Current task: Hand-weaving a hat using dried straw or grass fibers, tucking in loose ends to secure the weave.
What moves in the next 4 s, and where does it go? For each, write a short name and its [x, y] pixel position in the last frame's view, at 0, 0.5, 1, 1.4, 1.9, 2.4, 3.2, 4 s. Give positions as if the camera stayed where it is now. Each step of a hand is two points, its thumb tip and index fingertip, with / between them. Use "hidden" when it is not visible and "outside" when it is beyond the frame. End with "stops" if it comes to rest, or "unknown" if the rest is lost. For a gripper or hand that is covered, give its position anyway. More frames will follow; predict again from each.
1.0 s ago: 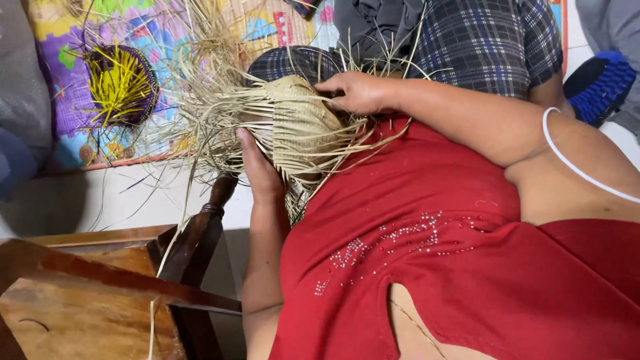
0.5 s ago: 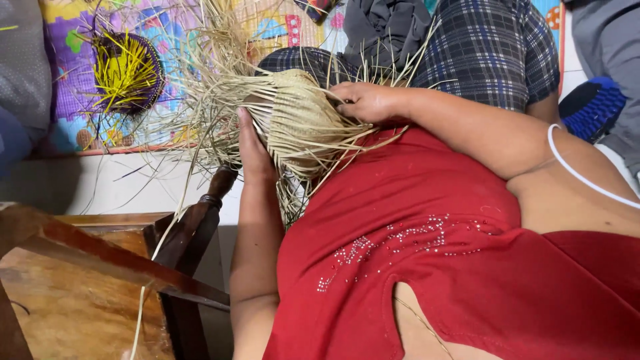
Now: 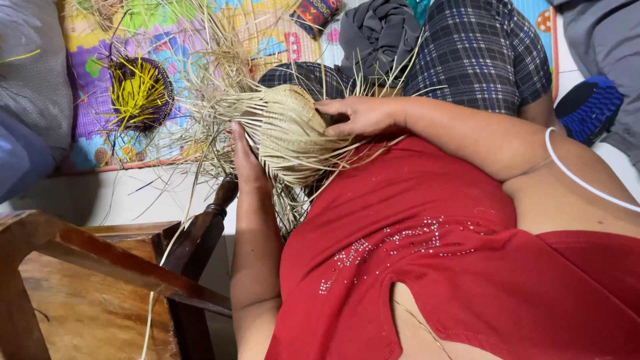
partly woven straw hat: [284, 130] [285, 124] [284, 126] [284, 130] [296, 128] [297, 119] [296, 130] [295, 131]
left hand: [232, 120]/[251, 113] [223, 138]/[261, 120] [223, 129]/[262, 116] [236, 150]/[264, 120] [253, 128]/[279, 113] [263, 139]/[279, 114] [259, 145]/[283, 124] [255, 146]/[269, 130]
right hand: [325, 133]/[314, 111] [323, 129]/[310, 97] [307, 132]/[292, 81] [310, 133]/[289, 83] [326, 127]/[310, 88] [314, 125]/[307, 70] [313, 137]/[298, 79] [309, 146]/[293, 82]

